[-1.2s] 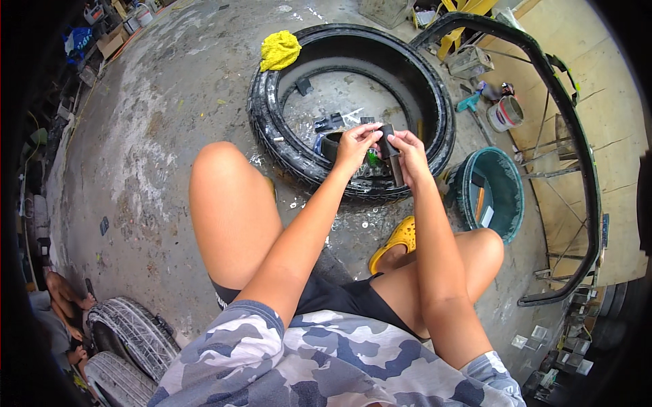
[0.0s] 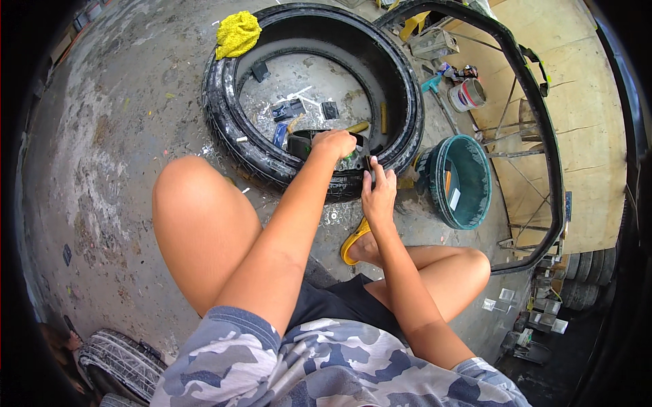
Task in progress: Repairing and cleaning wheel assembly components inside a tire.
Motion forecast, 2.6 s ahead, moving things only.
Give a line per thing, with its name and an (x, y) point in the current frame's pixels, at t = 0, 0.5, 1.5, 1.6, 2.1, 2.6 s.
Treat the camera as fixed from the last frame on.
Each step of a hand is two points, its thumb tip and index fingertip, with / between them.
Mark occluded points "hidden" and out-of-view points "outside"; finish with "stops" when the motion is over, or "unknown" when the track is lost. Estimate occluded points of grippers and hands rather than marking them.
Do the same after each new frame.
dark sanding block with sandpaper: (369, 167) (368, 149) (375, 145) (371, 146) (370, 155) (377, 152)
left hand: (349, 140)/(341, 141) (354, 138)/(343, 144) (362, 138)/(350, 141) (360, 138)/(349, 142) (359, 139)/(347, 143) (354, 138)/(344, 143)
right hand: (368, 171)/(374, 156) (368, 158)/(372, 143) (375, 153)/(379, 141) (373, 156)/(376, 144) (373, 161)/(376, 148) (380, 160)/(385, 149)

